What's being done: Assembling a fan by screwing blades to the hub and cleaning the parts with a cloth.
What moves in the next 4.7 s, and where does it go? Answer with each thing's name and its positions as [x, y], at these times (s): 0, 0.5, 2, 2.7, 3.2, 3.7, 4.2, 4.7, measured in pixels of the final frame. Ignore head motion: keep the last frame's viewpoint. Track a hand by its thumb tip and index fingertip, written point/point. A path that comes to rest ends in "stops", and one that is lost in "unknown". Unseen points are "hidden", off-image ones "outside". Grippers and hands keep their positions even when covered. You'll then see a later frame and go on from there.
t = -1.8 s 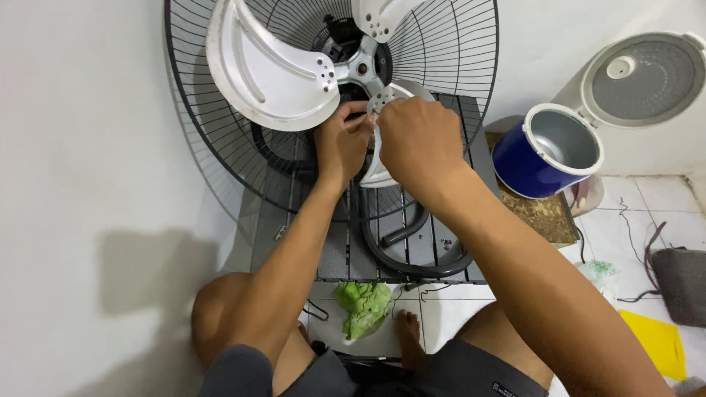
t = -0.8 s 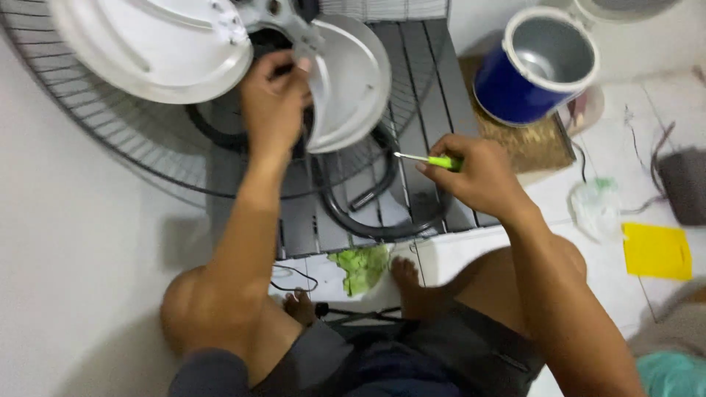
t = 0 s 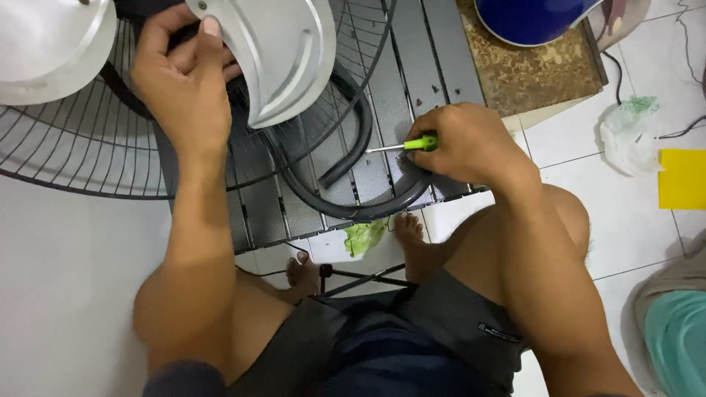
green-handled screwdriver: [410, 144] [395, 147] [397, 134] [409, 136] [416, 124] [469, 85] [474, 89] [456, 91]
small metal screw: hidden hidden hidden hidden hidden [417, 127] [421, 116] [402, 116]
right hand: [417, 155]/[413, 147] [402, 156]/[401, 156] [401, 143]/[405, 131] [412, 157]/[417, 150] [413, 142]/[424, 137] [419, 112]/[420, 105] [425, 123]/[418, 109] [408, 122]/[408, 116]

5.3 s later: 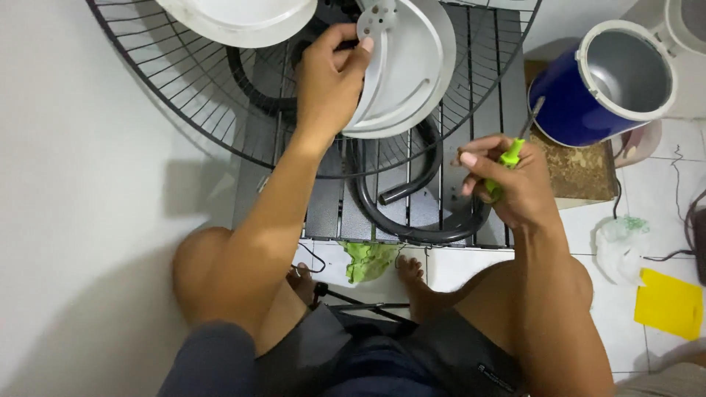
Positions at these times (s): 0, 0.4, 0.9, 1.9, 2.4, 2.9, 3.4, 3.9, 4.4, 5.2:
green-handled screwdriver: [512, 154] [496, 126] [473, 141] [460, 84] [436, 87] [459, 57] [440, 40] [438, 44] [428, 29] [405, 6]
white three-blade fan rotor: [404, 68] [399, 69] [374, 79] [367, 80] [369, 82] [370, 80] [373, 82] [376, 84] [378, 78] [374, 88]
small metal screw: [457, 161] [431, 132] [426, 152] hidden hidden hidden hidden hidden hidden hidden
left hand: [367, 42]/[370, 39] [364, 47]/[370, 53] [344, 27]/[341, 51] [335, 31]/[344, 34] [332, 38]/[343, 34] [346, 32]/[357, 22] [374, 20]/[370, 35] [377, 21]/[367, 31] [365, 28]/[368, 16] [369, 30]/[381, 25]
right hand: [461, 161]/[463, 154] [438, 131]/[444, 125] [429, 146]/[434, 145] [413, 87]/[417, 82] [404, 93]/[405, 92] [418, 56]/[422, 56] [400, 51]/[404, 54] [400, 55]/[403, 59] [399, 33]/[402, 23] [375, 23]/[380, 29]

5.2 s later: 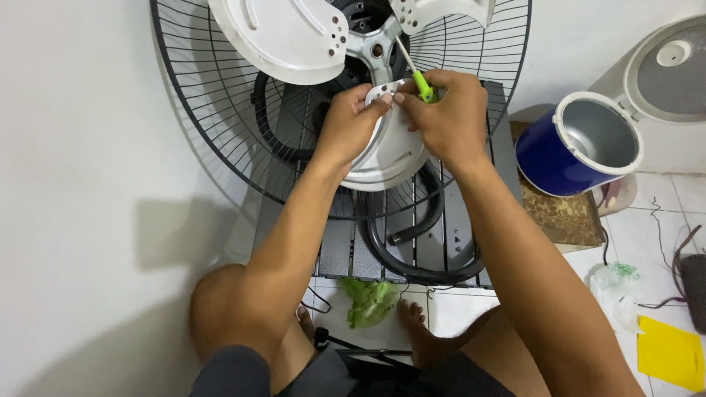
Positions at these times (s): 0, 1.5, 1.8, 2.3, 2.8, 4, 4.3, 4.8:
green-handled screwdriver: [420, 82] [422, 78] [420, 80] [420, 82] [450, 118] [426, 116] [423, 112] [420, 107]
right hand: [396, 92]/[399, 97] [396, 94]/[403, 99] [399, 94]/[400, 97] [400, 94]/[399, 97] [440, 131]/[447, 107] [436, 137]/[450, 116] [437, 135]/[451, 114] [430, 121]/[449, 125]

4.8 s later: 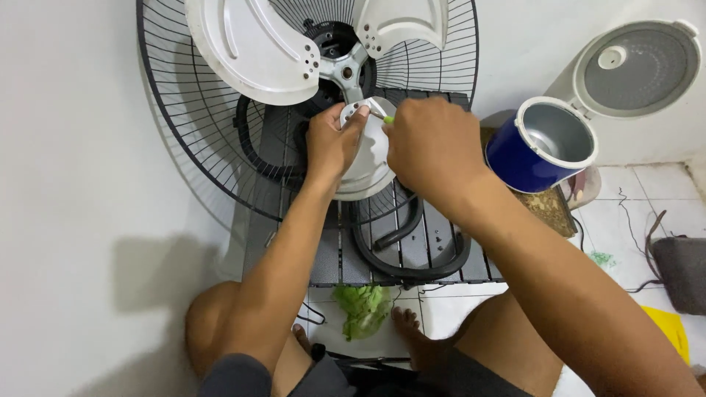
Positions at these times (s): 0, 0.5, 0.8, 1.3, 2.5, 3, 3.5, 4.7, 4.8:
left hand: [367, 112]/[365, 111] [348, 119]/[341, 106] [445, 206]/[423, 198] [454, 249]/[436, 242] [369, 113]/[371, 108] [366, 108]/[368, 107] [368, 111]/[374, 108] [366, 119]/[369, 103] [368, 116]/[370, 104]
right hand: [397, 131]/[414, 133] [395, 131]/[413, 102] [391, 130]/[411, 106] [391, 128]/[408, 120] [399, 130]/[409, 113] [400, 130]/[413, 111] [403, 121]/[415, 111] [390, 124]/[413, 122] [412, 126]/[412, 112]

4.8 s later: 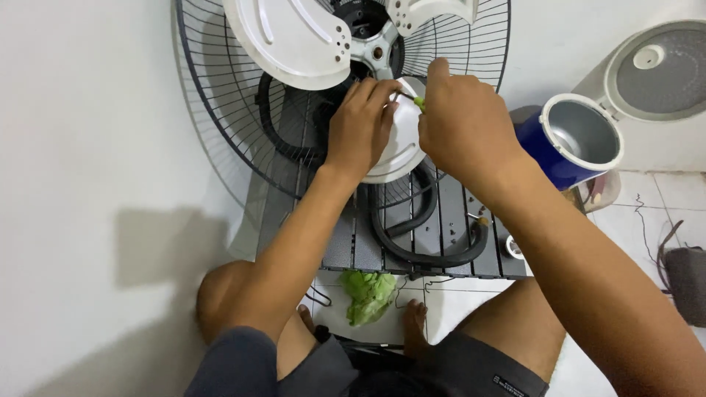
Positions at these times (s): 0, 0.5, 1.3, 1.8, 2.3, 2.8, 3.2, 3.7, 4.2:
green-handled screwdriver: [418, 101] [409, 98] [423, 98] [414, 100] [420, 98] [419, 98] [423, 100] [406, 99] [406, 94]
left hand: [397, 101]/[399, 88] [390, 105]/[398, 87] [390, 106]/[398, 87] [391, 108]/[401, 87] [396, 103]/[378, 79] [388, 105]/[393, 90] [386, 99]/[394, 90] [384, 100]/[400, 95] [384, 99]/[396, 90]
right hand: [441, 114]/[442, 99] [416, 101]/[451, 119] [420, 108]/[457, 113] [412, 108]/[437, 112] [424, 113]/[443, 101] [424, 115]/[439, 109] [417, 103]/[456, 120] [412, 106]/[439, 115] [444, 110]/[435, 115]

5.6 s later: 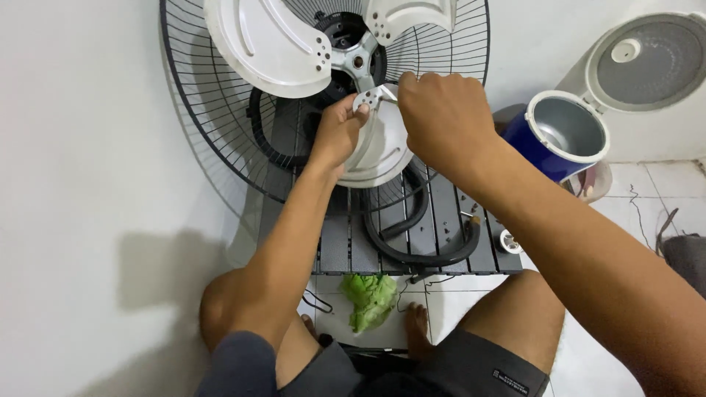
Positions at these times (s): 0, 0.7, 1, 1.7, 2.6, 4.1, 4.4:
right hand: [436, 114]/[425, 111] [406, 104]/[404, 108] [394, 99]/[420, 107] [395, 100]/[420, 105] [387, 105]/[411, 109] [407, 114]/[402, 118] [394, 108]/[418, 119]

